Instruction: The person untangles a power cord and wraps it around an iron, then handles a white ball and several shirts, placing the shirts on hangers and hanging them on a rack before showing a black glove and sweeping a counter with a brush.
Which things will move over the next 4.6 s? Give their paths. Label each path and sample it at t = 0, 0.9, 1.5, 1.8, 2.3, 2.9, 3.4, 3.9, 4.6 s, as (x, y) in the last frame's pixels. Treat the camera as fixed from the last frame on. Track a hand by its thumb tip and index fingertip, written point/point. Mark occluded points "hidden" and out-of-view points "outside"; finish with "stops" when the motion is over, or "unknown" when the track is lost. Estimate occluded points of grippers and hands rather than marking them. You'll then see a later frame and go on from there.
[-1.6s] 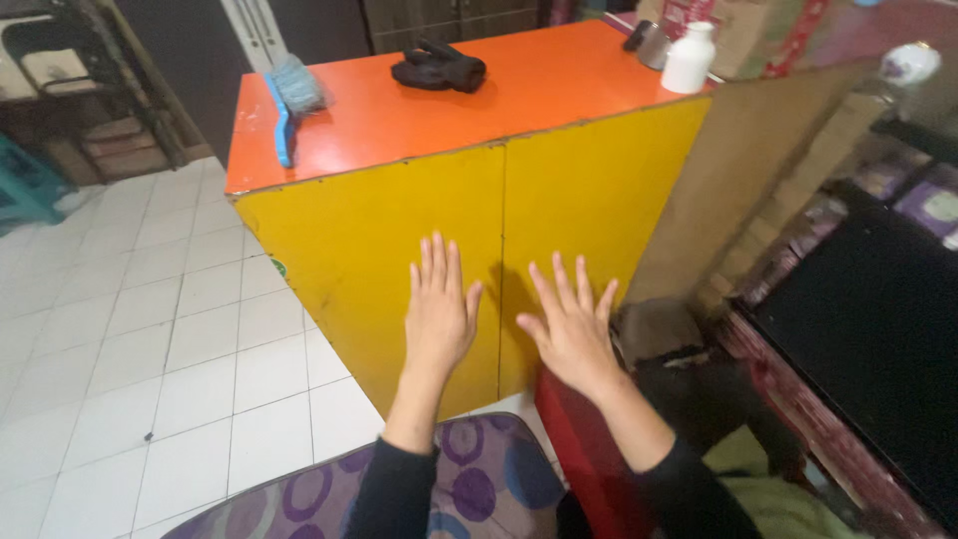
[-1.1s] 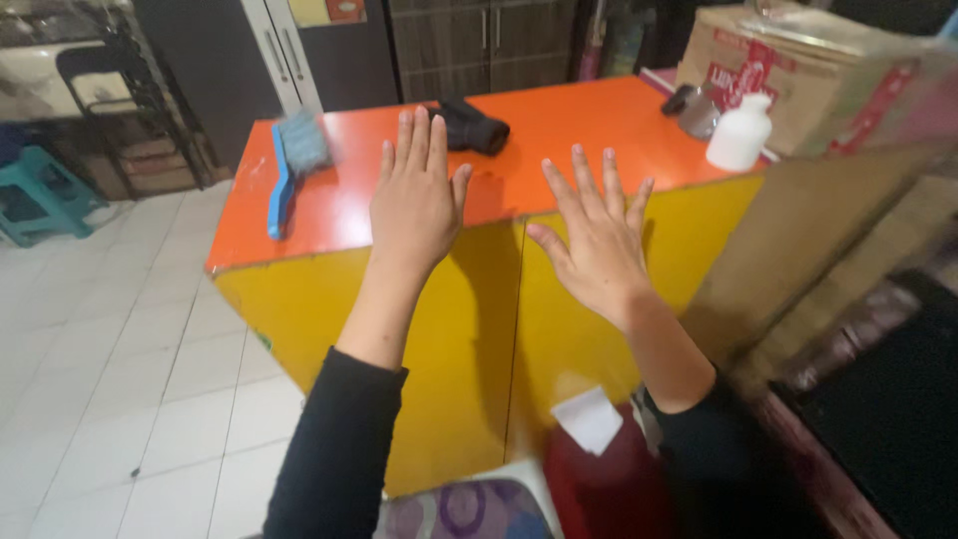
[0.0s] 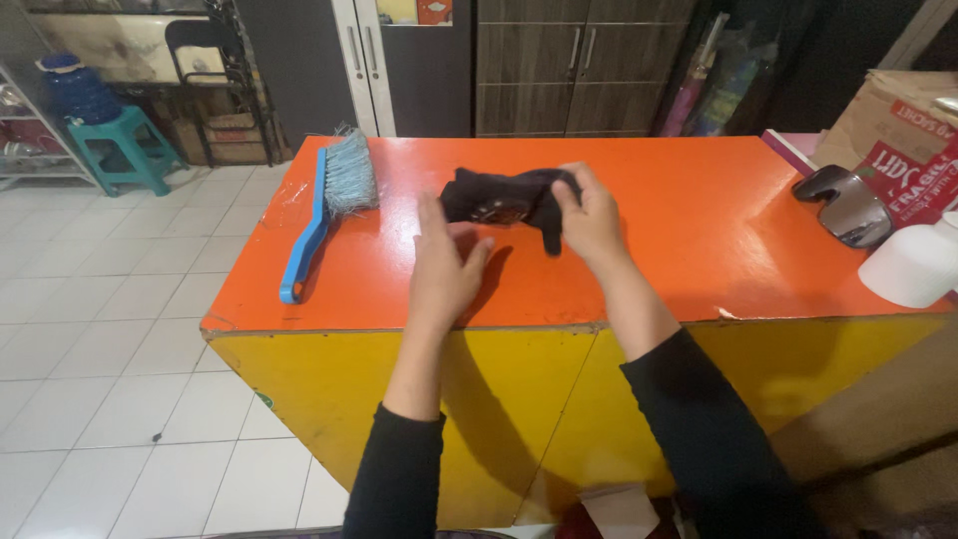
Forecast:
black glove: (506, 199) (496, 185) (517, 180) (524, 172) (512, 172) (512, 176) (507, 177) (478, 164) (500, 177)
left hand: (490, 241)/(431, 194) (499, 223)/(450, 175) (441, 195)/(445, 200) (494, 231)/(454, 183) (500, 226)/(483, 197) (504, 226)/(481, 192) (497, 229)/(476, 193) (493, 232)/(451, 185) (514, 246)/(470, 189)
right hand: (555, 183)/(555, 175) (531, 197)/(523, 170) (556, 176)/(559, 165) (565, 168)/(559, 152) (554, 173)/(555, 160) (531, 190)/(540, 161) (531, 184)/(544, 161) (524, 223)/(524, 158) (534, 186)/(528, 160)

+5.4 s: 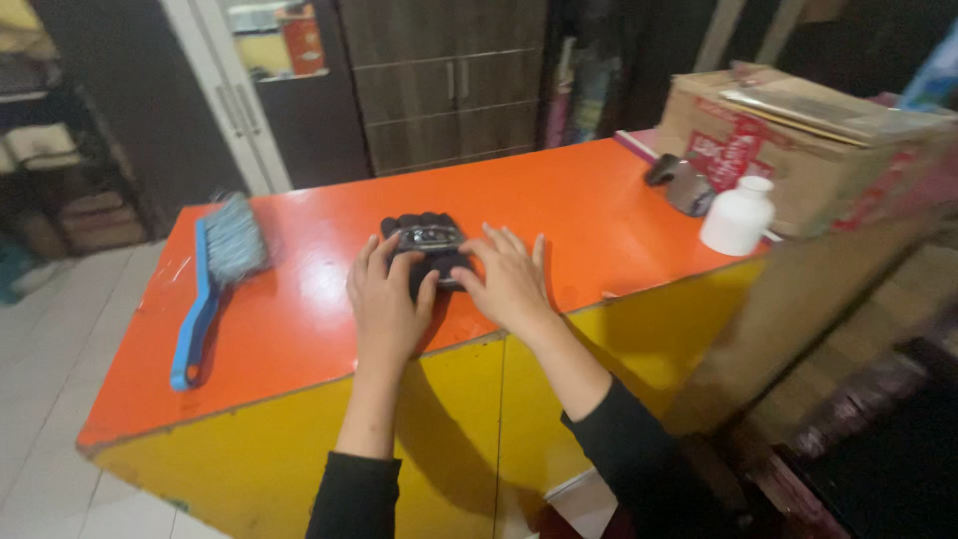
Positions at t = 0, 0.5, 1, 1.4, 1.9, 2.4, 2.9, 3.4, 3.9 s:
black glove: (428, 247) (386, 247) (394, 253) (570, 233) (617, 142) (584, 150) (593, 141) (591, 136) (612, 150)
left hand: (433, 276)/(416, 256) (411, 291)/(397, 268) (400, 283)/(401, 267) (553, 250)/(549, 230) (621, 199)/(607, 164) (568, 232)/(558, 201) (558, 181)/(559, 163) (580, 180)/(579, 154) (493, 143)/(472, 104)
right hand: (457, 277)/(467, 250) (494, 294)/(497, 278) (486, 309)/(496, 269) (571, 268)/(576, 192) (640, 142)/(639, 115) (595, 176)/(578, 153) (598, 157)/(601, 152) (595, 166)/(601, 165) (587, 173)/(589, 143)

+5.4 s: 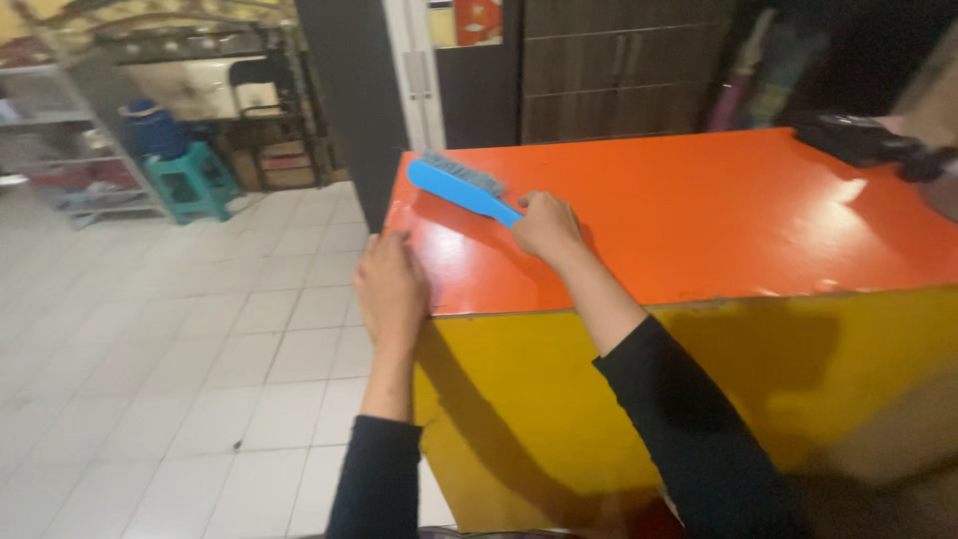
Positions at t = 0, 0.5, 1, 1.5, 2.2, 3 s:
blue hand brush: (472, 193) (559, 173) (946, 135) (884, 95) (851, 84) (932, 121)
left hand: (405, 252)/(404, 236) (538, 234)/(535, 204) (886, 250)/(889, 209) (856, 239)/(838, 216) (811, 234)/(796, 216) (619, 266)/(602, 232)
right hand: (519, 219)/(522, 199) (627, 233)/(640, 210) outside (900, 122)/(914, 108) (847, 106)/(879, 73) (685, 255)/(695, 201)

